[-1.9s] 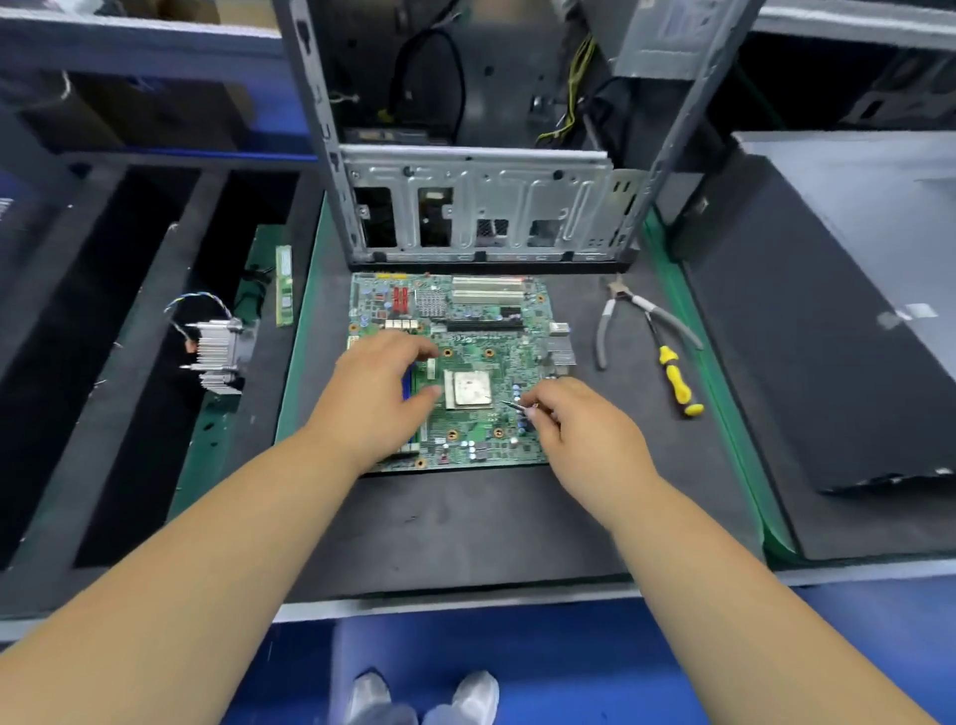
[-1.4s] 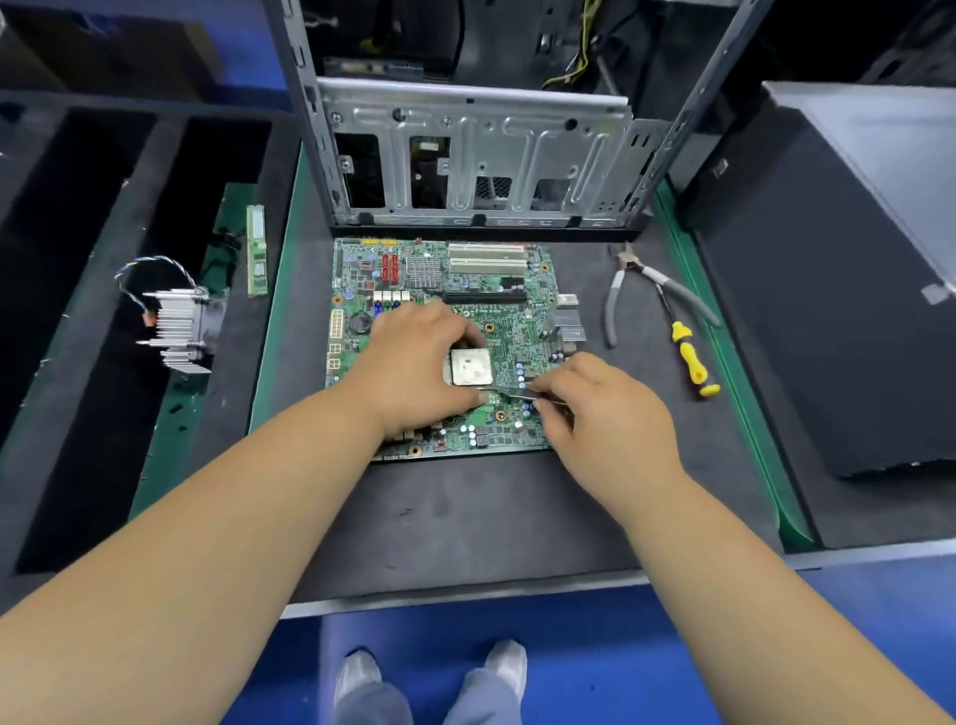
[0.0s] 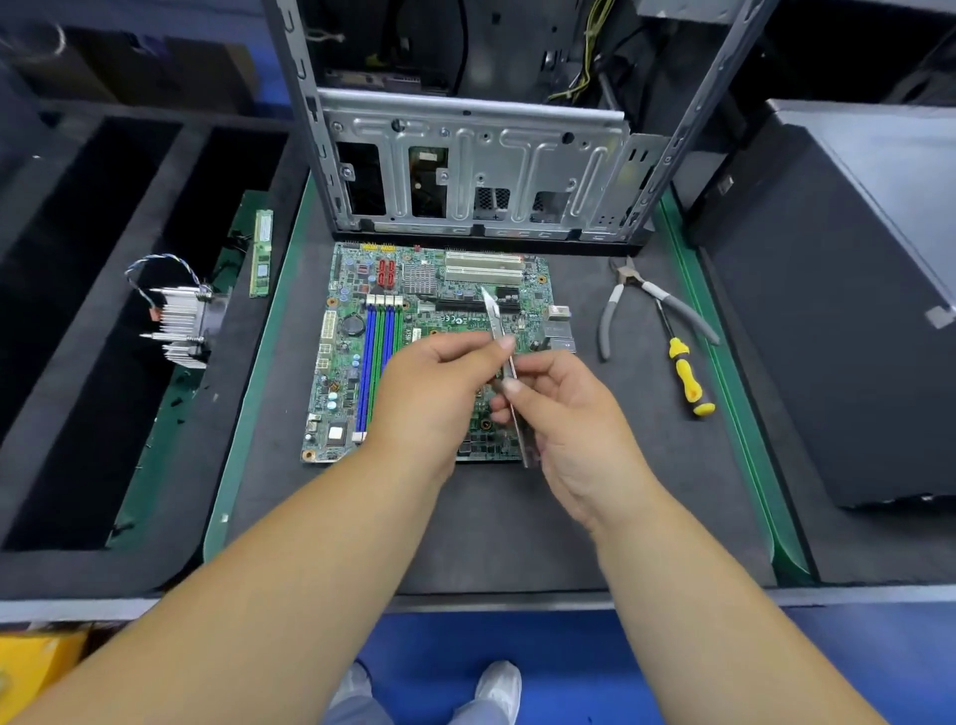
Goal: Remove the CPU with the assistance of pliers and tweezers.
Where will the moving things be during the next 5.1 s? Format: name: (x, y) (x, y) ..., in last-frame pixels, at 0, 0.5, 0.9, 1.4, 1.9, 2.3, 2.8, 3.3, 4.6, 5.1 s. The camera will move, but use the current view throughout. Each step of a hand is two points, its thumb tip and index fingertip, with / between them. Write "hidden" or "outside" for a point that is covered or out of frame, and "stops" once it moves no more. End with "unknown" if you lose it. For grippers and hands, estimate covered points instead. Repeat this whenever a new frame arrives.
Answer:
slim metal tweezers: (508, 377) (510, 363) (510, 361) (530, 359) (544, 419) (540, 414) (539, 415) (539, 415) (524, 437) (535, 429)
left hand: (512, 337)/(507, 345) (512, 322)/(512, 337) (513, 311)/(512, 318) (485, 308)/(492, 308) (464, 397)/(475, 328) (470, 397)/(475, 342) (468, 398)/(473, 345) (468, 399)/(473, 345) (486, 416)/(473, 349) (483, 415)/(474, 357)
right hand: (506, 383)/(508, 368) (508, 375)/(486, 385) (508, 373)/(485, 373) (539, 371)/(512, 371) (551, 420)/(543, 405) (549, 419)/(541, 403) (548, 419)/(540, 403) (547, 419)/(539, 405) (524, 438)/(529, 445) (530, 431)/(532, 437)

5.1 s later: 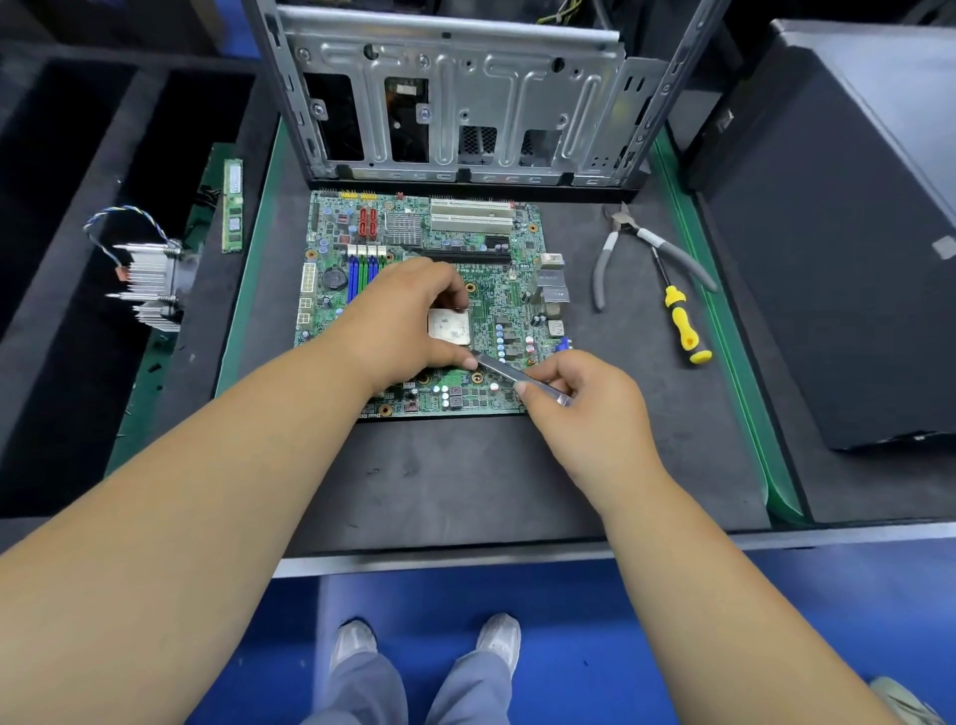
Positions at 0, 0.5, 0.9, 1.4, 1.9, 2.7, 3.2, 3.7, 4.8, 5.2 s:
slim metal tweezers: (529, 381) (530, 381) (528, 383) (525, 395) (521, 394) (557, 343) (519, 369) (521, 383) (515, 390) (513, 385)
left hand: (475, 369)/(463, 310) (475, 368)/(461, 312) (475, 368)/(454, 314) (475, 370)/(449, 315) (474, 369)/(455, 311) (472, 351)/(470, 282) (469, 354)/(467, 285) (463, 347)/(465, 297) (462, 346)/(464, 302) (462, 346)/(464, 304)
right hand: (524, 384)/(526, 390) (524, 381)/(528, 390) (521, 384)/(522, 389) (517, 391)/(514, 396) (517, 393)/(519, 398) (567, 364)/(536, 331) (537, 384)/(512, 344) (518, 383)/(508, 351) stops

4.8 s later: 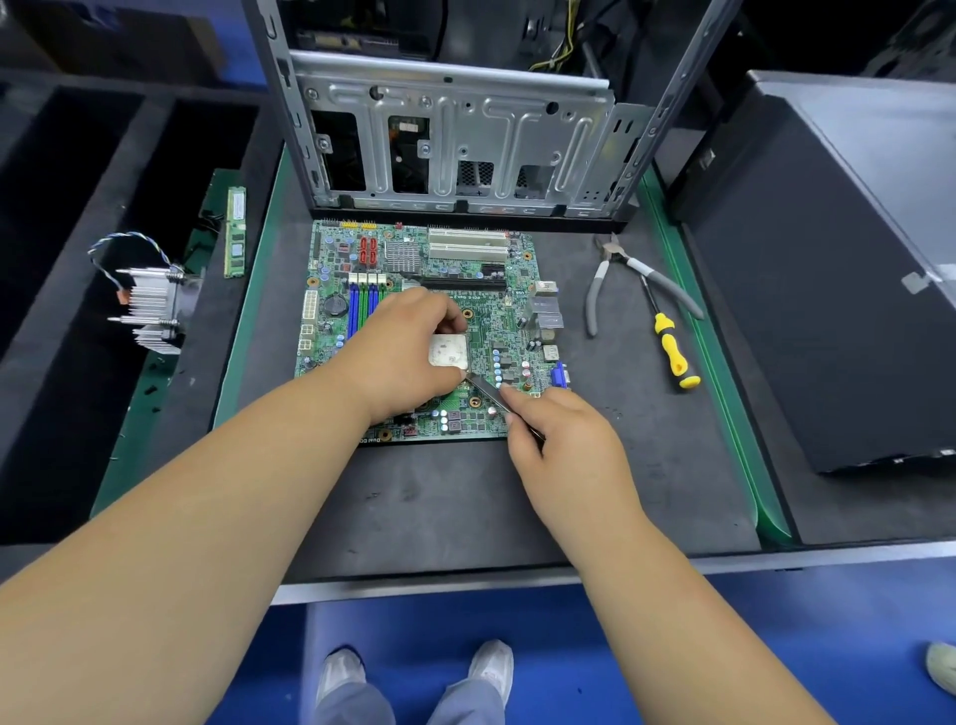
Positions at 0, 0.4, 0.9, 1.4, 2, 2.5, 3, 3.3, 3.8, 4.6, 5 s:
slim metal tweezers: (512, 414) (510, 409) (512, 409) (511, 410) (502, 409) (500, 414) (494, 406) (500, 407) stops
right hand: (512, 412)/(500, 378) (513, 411)/(501, 377) (516, 411)/(501, 377) (515, 413)/(500, 379) (509, 410)/(496, 382) (502, 425)/(493, 388) (501, 418)/(493, 385) (509, 402)/(503, 381) (522, 400)/(509, 399) (520, 400)/(512, 408) (514, 401)/(516, 407)

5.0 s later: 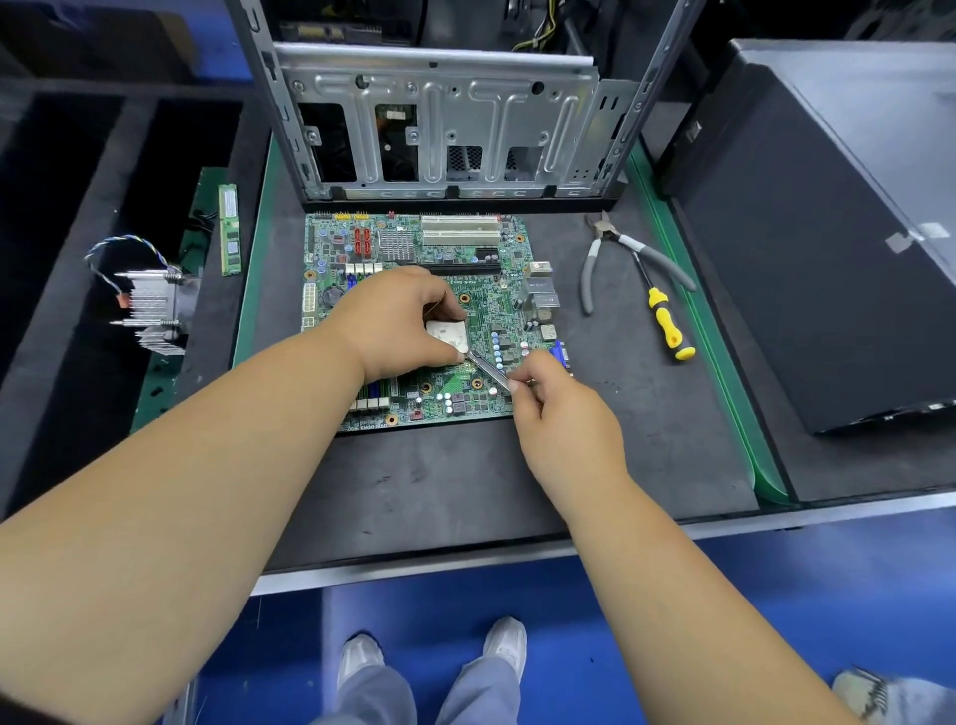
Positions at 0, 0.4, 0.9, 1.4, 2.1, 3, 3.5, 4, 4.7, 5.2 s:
left hand: (459, 356)/(462, 319) (459, 355)/(462, 317) (459, 357)/(458, 321) (455, 357)/(455, 322) (452, 356)/(456, 318) (415, 286)/(439, 285) (466, 355)/(458, 315) stops
right hand: (516, 381)/(517, 386) (501, 390)/(516, 388) (499, 386)/(515, 389) (502, 428)/(517, 409) (518, 387)/(526, 372) (520, 389)/(521, 382) (517, 388)/(518, 382) (515, 390)/(516, 384) (511, 390)/(512, 388) (501, 370)/(515, 384)

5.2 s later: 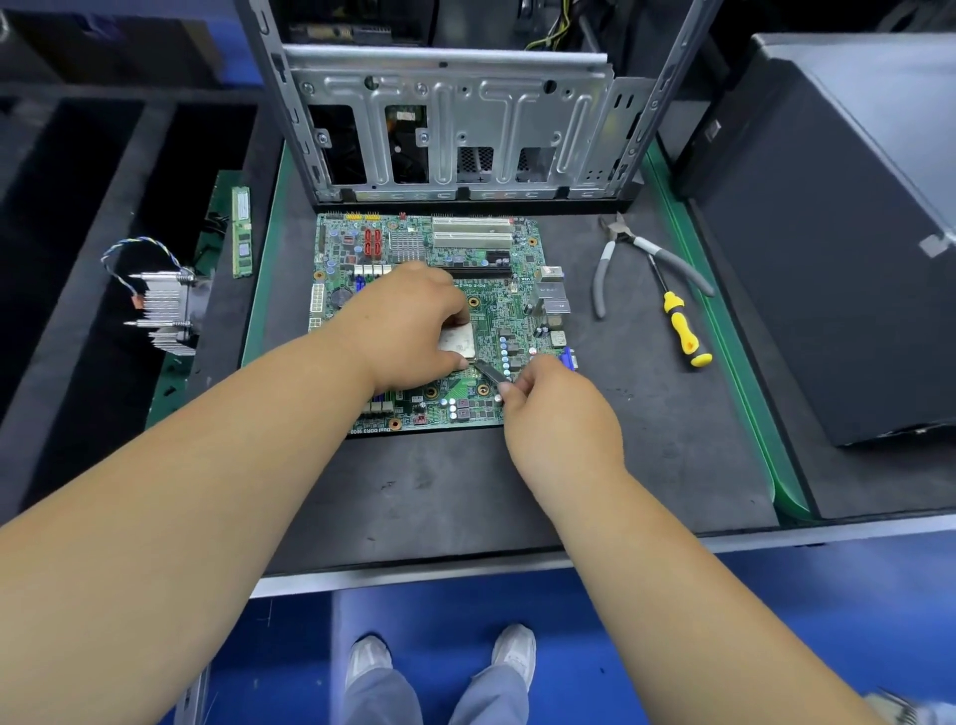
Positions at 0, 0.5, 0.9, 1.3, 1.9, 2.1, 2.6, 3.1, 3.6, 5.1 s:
square CPU chip: (457, 339) (456, 338) (457, 340) (459, 339) (562, 279) (570, 270) (315, 221) (227, 297) (229, 300) (235, 300)
slim metal tweezers: (503, 383) (508, 389) (594, 357) (638, 335) hidden hidden hidden (649, 359) stops
gray-handled pliers: (632, 254) (632, 254) (632, 254) (632, 254) (632, 254) (632, 254) (632, 254) (632, 254) (632, 254) (635, 225)
left hand: (471, 363)/(462, 322) (469, 360)/(462, 325) (471, 359)/(464, 322) (474, 357)/(468, 320) (572, 307)/(573, 248) (585, 297)/(584, 232) (245, 229)/(252, 188) (36, 244)/(42, 213) (86, 244)/(93, 215) (651, 216)/(621, 198)
right hand: (509, 375)/(524, 390) (508, 381)/(521, 394) (586, 357)/(598, 367) (641, 339)/(657, 346) (585, 256)/(552, 279) (580, 243)/(533, 260) (296, 238)/(311, 215) (218, 301)/(231, 290) (213, 289)/(222, 255) (714, 238)/(712, 245)

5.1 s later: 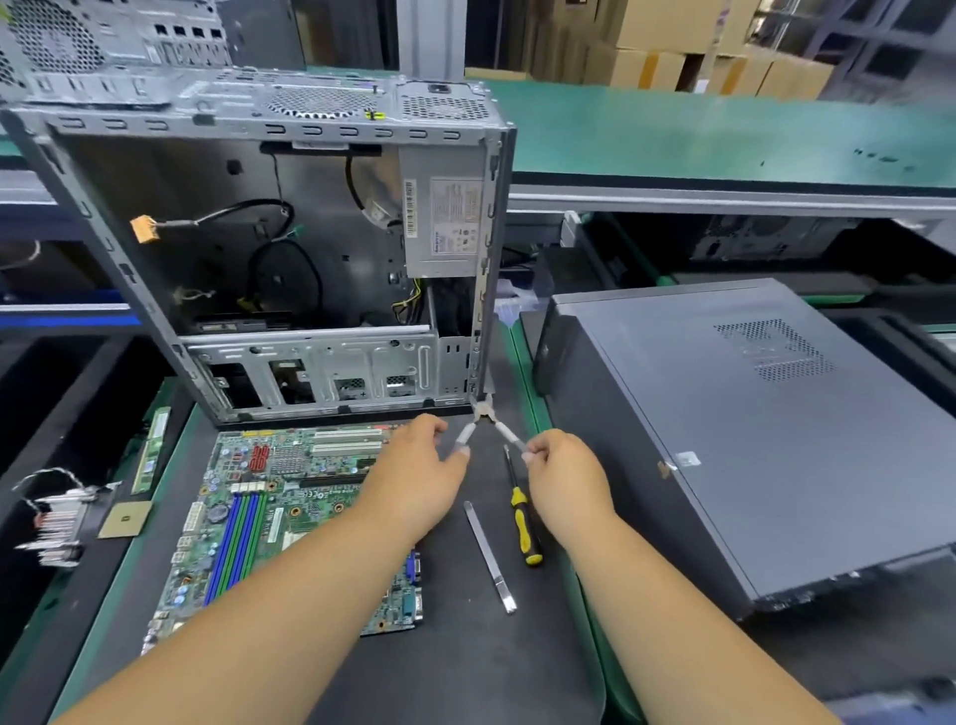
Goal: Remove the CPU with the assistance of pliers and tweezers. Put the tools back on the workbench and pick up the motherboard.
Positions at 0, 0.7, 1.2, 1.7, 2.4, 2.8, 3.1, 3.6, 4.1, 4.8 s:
slim metal tweezers: (490, 556) (490, 556) (487, 546) (139, 618) outside outside outside outside outside outside
gray-handled pliers: (488, 426) (351, 444) (327, 490) (24, 651) outside outside outside hidden hidden hidden
yellow and black screwdriver: (521, 513) (507, 475) (481, 496) (162, 560) outside outside outside outside outside hidden
left hand: (462, 442)/(447, 423) (290, 459)/(312, 487) (261, 512)/(277, 543) outside outside outside outside outside outside outside
right hand: (531, 447)/(527, 456) (510, 492)/(519, 487) (485, 519)/(497, 522) (148, 562)/(152, 580) outside outside outside outside outside outside

